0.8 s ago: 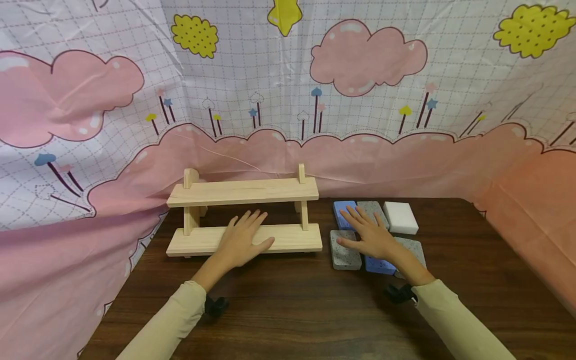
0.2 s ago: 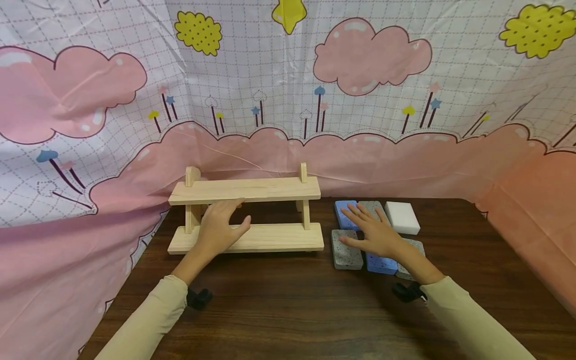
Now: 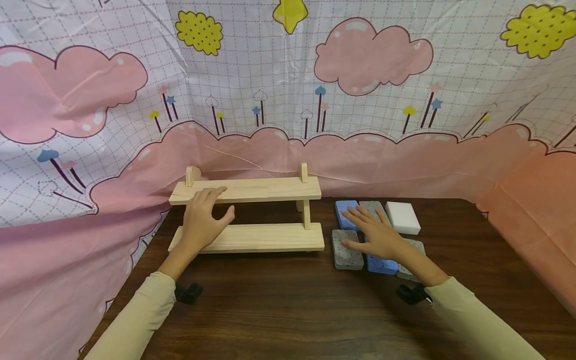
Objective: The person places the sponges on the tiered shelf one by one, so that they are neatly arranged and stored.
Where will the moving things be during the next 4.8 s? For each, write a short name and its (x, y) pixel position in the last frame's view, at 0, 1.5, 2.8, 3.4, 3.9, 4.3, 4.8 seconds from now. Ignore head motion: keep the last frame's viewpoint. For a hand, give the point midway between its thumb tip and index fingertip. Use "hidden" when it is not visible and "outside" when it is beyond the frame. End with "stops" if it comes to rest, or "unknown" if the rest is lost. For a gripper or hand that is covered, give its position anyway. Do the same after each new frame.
gray speckled sponge: (347, 250) (347, 250) (347, 248) (348, 245) (347, 240) (347, 235) (343, 223)
left hand: (236, 198) (195, 237) stops
right hand: (345, 225) (354, 247) (355, 247) (355, 243) (354, 238) (355, 233) (350, 222)

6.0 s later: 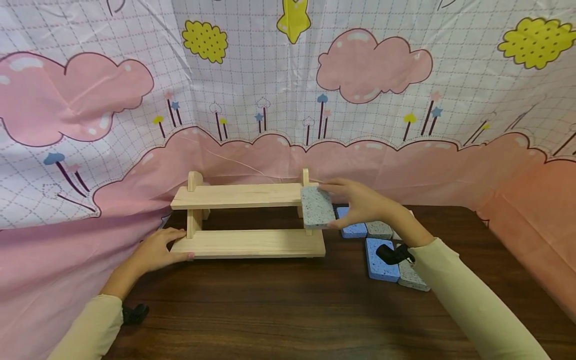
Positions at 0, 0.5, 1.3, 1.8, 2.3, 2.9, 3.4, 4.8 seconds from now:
gray speckled sponge: (318, 206) (296, 198) (265, 190) (241, 189) (228, 190) (223, 191) (219, 193) (215, 195)
right hand: (326, 206) (305, 198) (274, 190) (251, 188) (239, 189) (233, 190) (230, 192) (227, 194)

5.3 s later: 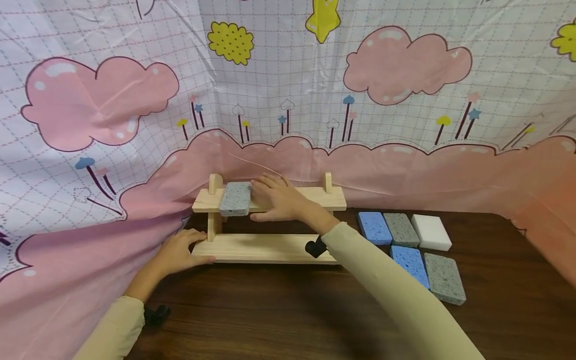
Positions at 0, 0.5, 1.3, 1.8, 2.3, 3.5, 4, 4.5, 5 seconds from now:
blue speckled sponge: (409, 266) (409, 266) (409, 266) (409, 266) (409, 266) (409, 266) (424, 269) (421, 269) (417, 269)
right hand: (257, 198) (277, 204) (342, 218) (382, 237) (408, 258) (418, 267) (417, 267) (415, 267) (410, 266)

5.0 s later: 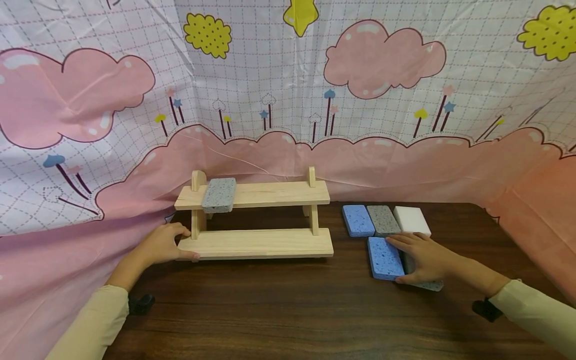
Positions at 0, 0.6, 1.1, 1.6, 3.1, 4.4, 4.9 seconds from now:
blue speckled sponge: (386, 258) (380, 258) (376, 257) (372, 255) (366, 229) (351, 215) (340, 212)
right hand: (392, 257) (385, 256) (381, 254) (378, 254) (374, 230) (357, 216) (347, 214)

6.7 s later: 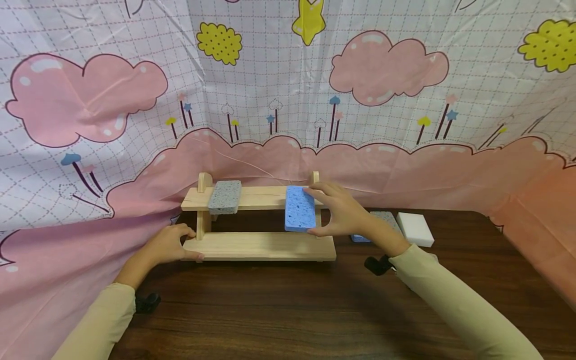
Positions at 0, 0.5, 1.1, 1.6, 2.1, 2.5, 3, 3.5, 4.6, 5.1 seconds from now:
blue speckled sponge: (301, 208) (287, 201) (278, 193) (272, 189) (266, 189) (262, 189) (258, 192) stops
right hand: (310, 210) (297, 202) (289, 194) (282, 190) (277, 189) (272, 190) (269, 192) stops

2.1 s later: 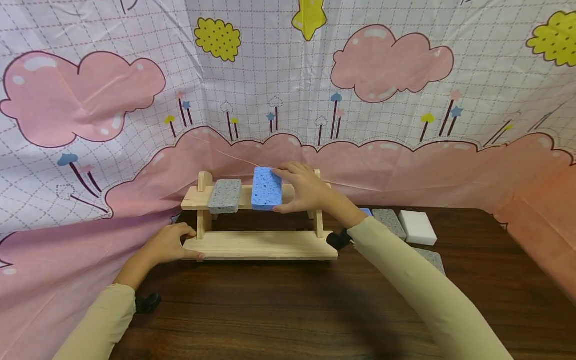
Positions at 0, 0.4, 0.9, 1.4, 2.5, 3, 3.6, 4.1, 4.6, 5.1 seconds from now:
right hand: (277, 188) (273, 189) (270, 191) (269, 193) (269, 194) (269, 194) (270, 194) (271, 195) (280, 198) (293, 208)

